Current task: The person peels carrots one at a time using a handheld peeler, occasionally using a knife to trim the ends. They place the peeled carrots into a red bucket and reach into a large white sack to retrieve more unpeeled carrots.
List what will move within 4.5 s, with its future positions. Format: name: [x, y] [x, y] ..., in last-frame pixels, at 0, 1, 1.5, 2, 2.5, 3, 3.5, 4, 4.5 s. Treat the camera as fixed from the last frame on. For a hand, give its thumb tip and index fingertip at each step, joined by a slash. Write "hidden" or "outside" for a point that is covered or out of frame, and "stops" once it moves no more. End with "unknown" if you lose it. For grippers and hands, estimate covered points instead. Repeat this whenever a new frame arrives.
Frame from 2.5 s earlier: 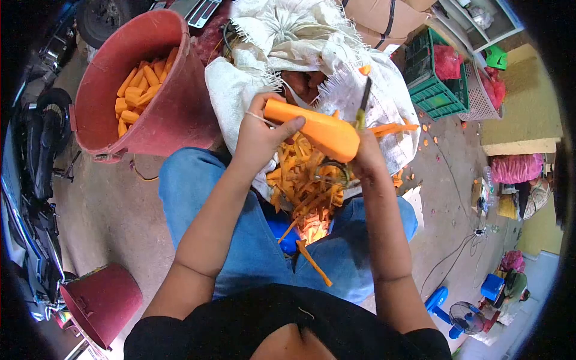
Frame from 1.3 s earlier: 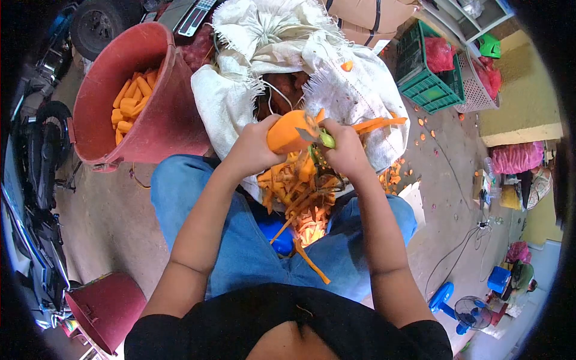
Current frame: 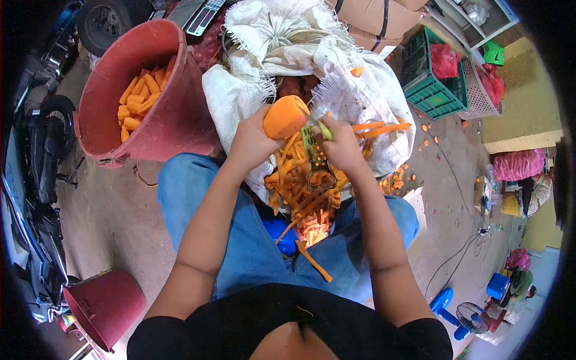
large orange carrot: [284, 119] [296, 143] [301, 157] [160, 83] hidden hidden hidden hidden hidden
green handheld peeler: [316, 156] [325, 171] [319, 165] [314, 160] [306, 162] [331, 136] [338, 123] [342, 124] [335, 124]
small green-handled knife: [320, 127] [321, 132] [307, 128] [304, 130] [293, 127] [351, 97] [359, 90] [360, 93] [352, 94]
left hand: [285, 139]/[279, 111] [291, 169]/[301, 139] [304, 184]/[305, 143] [158, 75]/[167, 69] [176, 68]/[199, 62] [290, 91]/[291, 91] [271, 66]/[275, 46] [256, 63]/[266, 49] [287, 97]/[284, 102]
right hand: [318, 134]/[319, 128] [324, 142]/[324, 136] [315, 142]/[315, 140] [315, 144]/[317, 141] [301, 140]/[307, 139] [338, 111]/[338, 118] [345, 100]/[344, 108] [349, 101]/[349, 107] [341, 100]/[344, 106]

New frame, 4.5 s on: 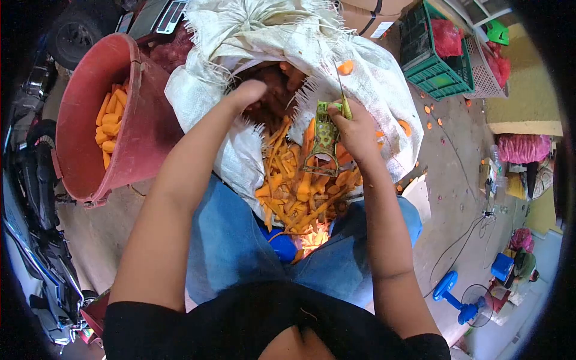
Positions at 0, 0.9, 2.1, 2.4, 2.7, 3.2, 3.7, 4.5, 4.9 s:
large tapered carrot: [258, 67] [255, 74] [280, 207] [275, 216] [261, 226] [266, 200] [279, 203] [278, 219] [278, 200]
green handheld peeler: [325, 137] [318, 132] [352, 125] [354, 127] [352, 127] [315, 148] [328, 137] stops
small green-handled knife: [345, 97] [342, 91] [394, 112] [390, 110] [385, 107] [356, 103] [365, 101] [364, 114] [369, 105]
left hand: [269, 96]/[267, 101] [240, 68]/[248, 64] [287, 142]/[297, 143] [288, 141]/[296, 135] [273, 136]/[294, 127] [281, 127]/[300, 133] [286, 130]/[298, 134] [298, 154]/[285, 110] [293, 139]/[283, 106]
right hand: [331, 107]/[336, 112] [327, 103]/[328, 106] [380, 101]/[364, 103] [377, 97]/[361, 108] [373, 96]/[358, 111] [324, 109]/[302, 112] [338, 104]/[322, 115] [344, 106]/[328, 108] [342, 105]/[327, 111]

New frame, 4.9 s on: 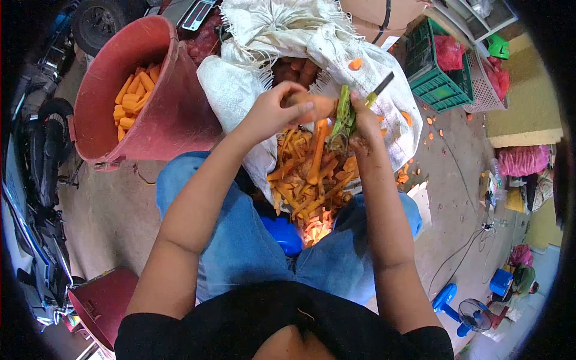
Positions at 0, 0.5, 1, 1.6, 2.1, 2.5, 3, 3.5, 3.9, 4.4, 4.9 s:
large tapered carrot: [312, 107] [307, 124] [315, 127] [305, 124] [311, 132] [320, 149] [297, 122] [307, 143] [303, 126] [317, 154] [300, 139]
green handheld peeler: [341, 118] [349, 112] [326, 118] [352, 97] [320, 116] [375, 101] [354, 95] [324, 109] [368, 93] [377, 96] [318, 111]
small green-handled knife: [374, 94] [385, 82] [363, 86] [395, 82] [361, 87] [414, 95] [400, 80] [360, 91] [412, 90] [412, 94] [364, 84]
left hand: [311, 110]/[304, 85] [301, 103]/[321, 117] [308, 109]/[326, 116] [299, 103]/[320, 118] [308, 108]/[325, 118] [316, 126]/[329, 145] [295, 100]/[318, 113] [306, 109]/[323, 123] [301, 103]/[319, 118] [318, 127]/[329, 146] [304, 108]/[321, 122]
right hand: [352, 92]/[339, 98] [361, 84]/[351, 91] [345, 85]/[345, 93] [370, 75]/[362, 84] [339, 84]/[339, 89] [397, 85]/[393, 90] [374, 70]/[364, 81] [345, 82]/[344, 91] [398, 78]/[383, 85] [399, 84]/[387, 92] [341, 80]/[338, 83]

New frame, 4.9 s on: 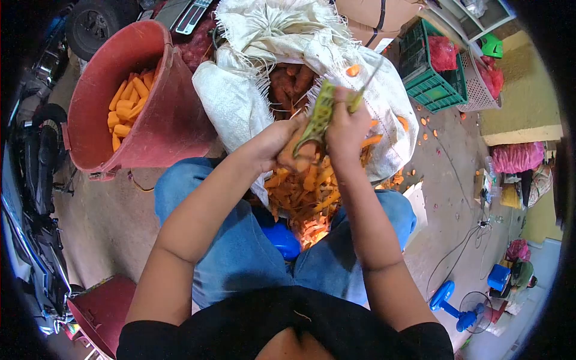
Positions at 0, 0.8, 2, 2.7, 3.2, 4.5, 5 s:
large tapered carrot: [299, 147] [313, 157] [303, 151] [301, 128] [300, 126] [306, 130] [309, 158]
green handheld peeler: [317, 119] [370, 101] [322, 118] [340, 113] [352, 110] [341, 114] [332, 120]
small green-handled knife: [363, 91] [406, 98] [360, 98] [393, 91] [388, 90] [391, 90] [375, 96]
left hand: [303, 115]/[319, 129] [312, 132]/[326, 153] [305, 118]/[318, 133] [302, 106]/[317, 121] [301, 104]/[312, 116] [305, 105]/[324, 122] [315, 128]/[328, 145]
right hand: [340, 88]/[336, 91] [392, 88]/[384, 95] [343, 88]/[344, 94] [370, 81]/[358, 88] [369, 81]/[357, 92] [366, 85]/[353, 95] [357, 89]/[353, 97]

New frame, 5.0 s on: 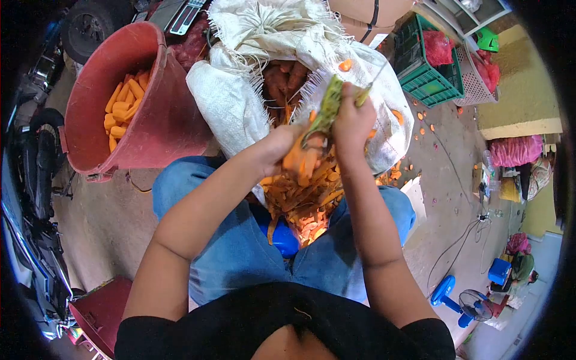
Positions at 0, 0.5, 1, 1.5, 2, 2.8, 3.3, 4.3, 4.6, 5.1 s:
large tapered carrot: [303, 153] [294, 137] [296, 131] [312, 155] [288, 109] [302, 137] [305, 144] [302, 144] [308, 160] [277, 101]
green handheld peeler: [325, 114] [306, 120] [377, 96] [373, 97] [332, 125] [309, 117] [374, 97] [328, 103] [388, 99] [317, 136]
small green-handled knife: [368, 89] [358, 88] [420, 96] [414, 93] [339, 91] [350, 88] [417, 94] [365, 82] [425, 99] [317, 96]
left hand: [308, 124]/[322, 140] [297, 107]/[315, 119] [295, 110]/[314, 127] [312, 131]/[325, 153] [303, 129]/[296, 106] [299, 109]/[314, 117] [305, 121]/[319, 135] [305, 114]/[320, 129] [311, 131]/[321, 146] [286, 112]/[278, 99]
right hand: [350, 83]/[346, 92] [334, 84]/[328, 92] [409, 85]/[396, 86] [397, 84]/[388, 88] [331, 98]/[337, 99] [333, 86]/[332, 91] [403, 84]/[395, 90] [348, 80]/[347, 89] [414, 87]/[406, 93] [315, 111]/[320, 111]

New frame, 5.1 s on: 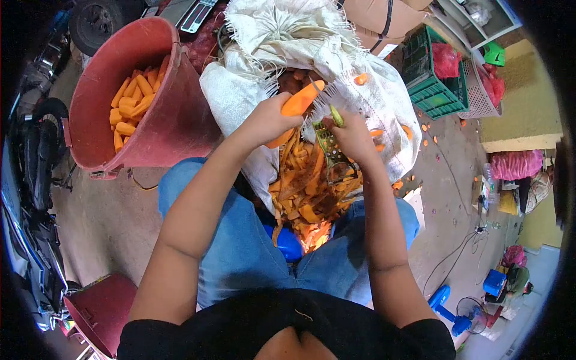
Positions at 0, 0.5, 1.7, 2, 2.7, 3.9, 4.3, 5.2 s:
large tapered carrot: [293, 110] [320, 143] [302, 130] [298, 120] [293, 109] [314, 121] [305, 112] [307, 102]
green handheld peeler: [329, 147] [368, 115] [343, 125] [341, 124] [328, 147] [318, 153] [317, 145] [327, 151]
small green-handled knife: [332, 108] [409, 111] [372, 96] [377, 93] [332, 107] [336, 99] [337, 100] [327, 110]
left hand: [302, 122]/[293, 108] [329, 150]/[333, 138] [317, 132]/[311, 123] [301, 103]/[308, 114] [299, 122]/[292, 110] [317, 123]/[316, 108] [300, 138]/[294, 110] [305, 124]/[301, 106]
right hand: [329, 122]/[333, 122] [392, 101]/[379, 106] [356, 96]/[356, 101] [355, 95]/[352, 101] [330, 122]/[334, 119] [315, 113]/[302, 112] [323, 113]/[319, 120] [326, 121]/[332, 123]

